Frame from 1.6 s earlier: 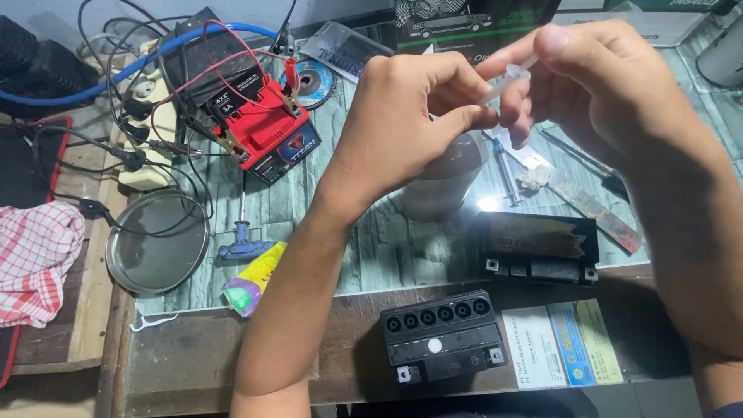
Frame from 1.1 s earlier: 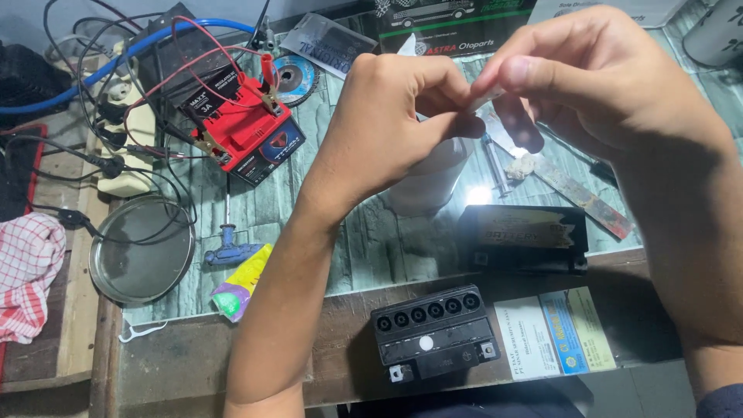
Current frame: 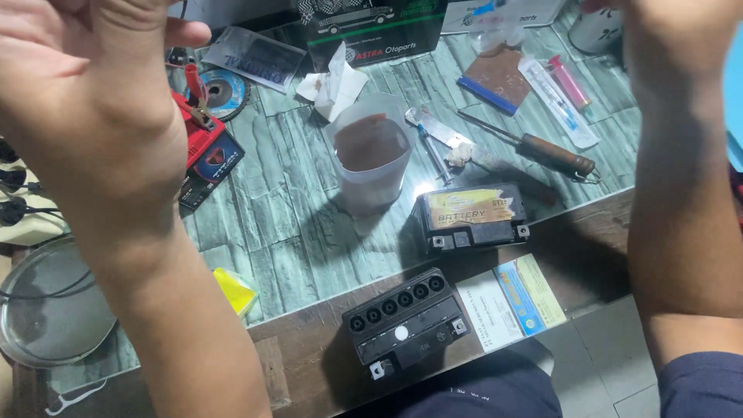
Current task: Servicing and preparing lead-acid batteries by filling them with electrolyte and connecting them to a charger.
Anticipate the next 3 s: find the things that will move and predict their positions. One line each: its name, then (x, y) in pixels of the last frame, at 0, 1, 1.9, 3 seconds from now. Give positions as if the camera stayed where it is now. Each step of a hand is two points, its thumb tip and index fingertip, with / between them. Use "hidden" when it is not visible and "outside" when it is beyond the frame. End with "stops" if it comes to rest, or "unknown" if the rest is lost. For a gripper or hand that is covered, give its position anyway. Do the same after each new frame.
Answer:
wooden-handled soldering iron: (546, 152) (542, 144) hidden (466, 107)
thin syringe with blue needle hub: hidden (416, 73) (425, 96) (682, 91)
left hand: outside outside (179, 10)/(210, 3) outside

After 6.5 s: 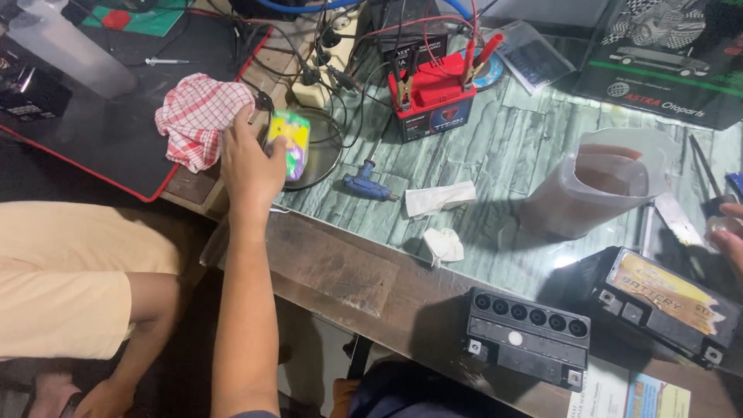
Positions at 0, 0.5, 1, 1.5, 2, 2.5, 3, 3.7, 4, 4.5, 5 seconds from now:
red and white checkered cloth: (200, 116) (211, 107) (228, 62) outside outside outside outside (677, 401) (706, 401) (687, 311) (568, 344)
left hand: (280, 138)/(248, 107) (222, 121)/(184, 111) (145, 65)/(150, 52) outside outside (615, 370)/(618, 345) (576, 98)/(582, 107) (495, 111)/(452, 120) (456, 268)/(499, 140) (489, 102)/(497, 73) (436, 223)/(446, 213)

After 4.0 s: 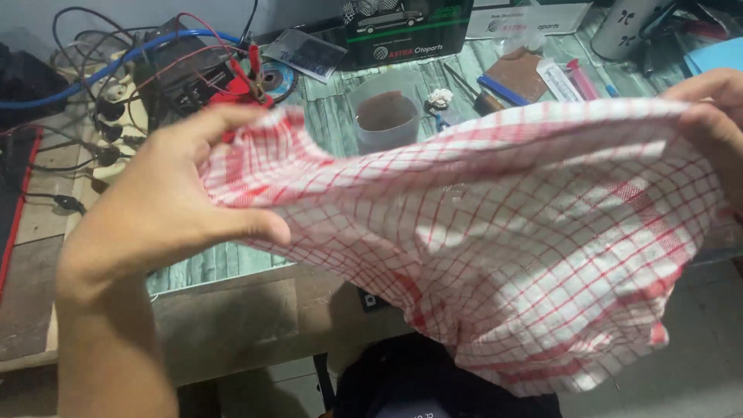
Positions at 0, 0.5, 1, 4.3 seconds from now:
red and white checkered cloth: (499, 232) (466, 179) (436, 251) (518, 286)
left hand: (291, 247)/(277, 128) (255, 102)/(251, 76) (289, 224)/(297, 211) unknown
right hand: (684, 110)/(663, 114) (715, 78)/(715, 78) (666, 219)/(658, 219) outside

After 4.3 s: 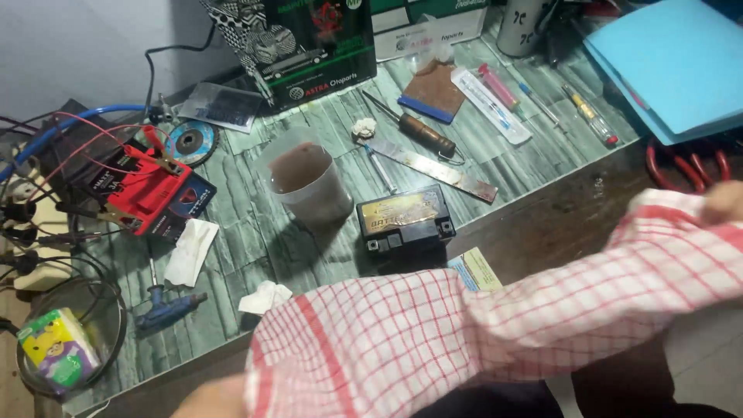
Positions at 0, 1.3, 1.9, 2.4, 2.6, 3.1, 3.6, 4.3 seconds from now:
red and white checkered cloth: (464, 325) (545, 415) (458, 252) (567, 209) (542, 87) (508, 210) (494, 168) (574, 125)
right hand: (729, 213)/(704, 207) (691, 160)/(649, 139) (529, 314)/(526, 243) unknown

